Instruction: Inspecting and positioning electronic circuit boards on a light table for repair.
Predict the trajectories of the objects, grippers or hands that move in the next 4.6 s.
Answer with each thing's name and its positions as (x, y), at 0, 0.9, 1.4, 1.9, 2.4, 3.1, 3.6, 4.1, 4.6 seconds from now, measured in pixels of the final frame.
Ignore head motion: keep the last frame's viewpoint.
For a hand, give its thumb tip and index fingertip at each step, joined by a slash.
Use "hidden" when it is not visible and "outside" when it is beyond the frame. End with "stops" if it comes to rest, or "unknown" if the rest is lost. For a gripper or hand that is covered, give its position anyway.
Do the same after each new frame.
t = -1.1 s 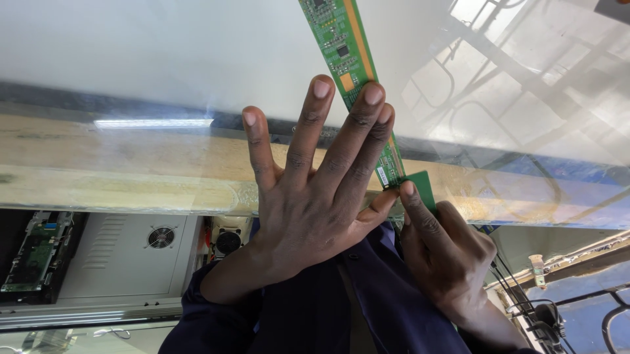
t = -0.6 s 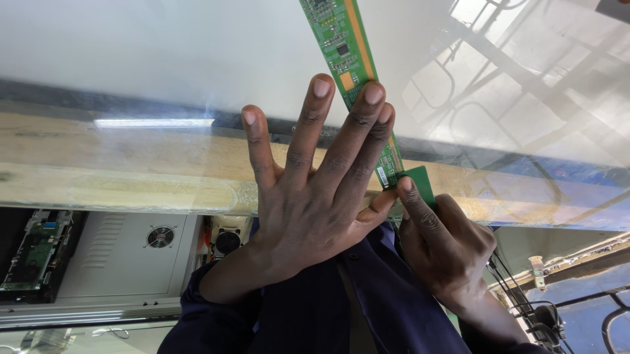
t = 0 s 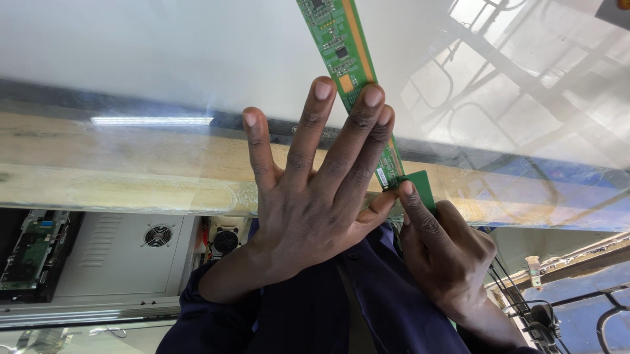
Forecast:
small green card: (419, 191) (421, 185) (421, 190) (420, 191) (420, 184) (420, 177) (421, 177) (423, 187) (420, 186)
right hand: (425, 210)/(407, 188) (422, 204)/(408, 184) (423, 206)/(409, 186) (424, 208)/(407, 188) (421, 202)/(408, 183) (423, 196)/(409, 175) (423, 196)/(410, 175) (423, 201)/(410, 181) (420, 199)/(408, 182)

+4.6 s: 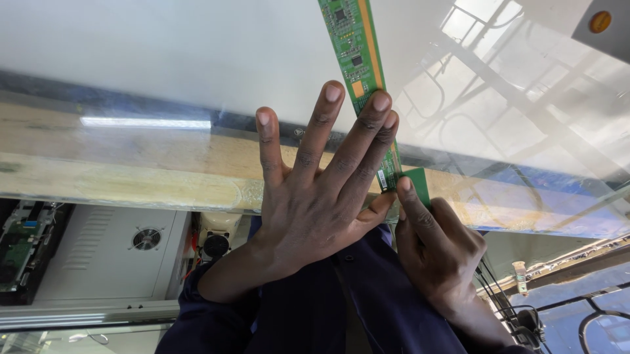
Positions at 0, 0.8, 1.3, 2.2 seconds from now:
small green card: (416, 187) (416, 188) (416, 188) (472, 218)
left hand: (418, 184)/(396, 111) (418, 186)/(395, 111) (419, 186)/(395, 110) (409, 198)/(402, 127)
right hand: (416, 200)/(406, 183) (418, 204)/(407, 187) (418, 205)/(406, 187) (453, 219)/(502, 180)

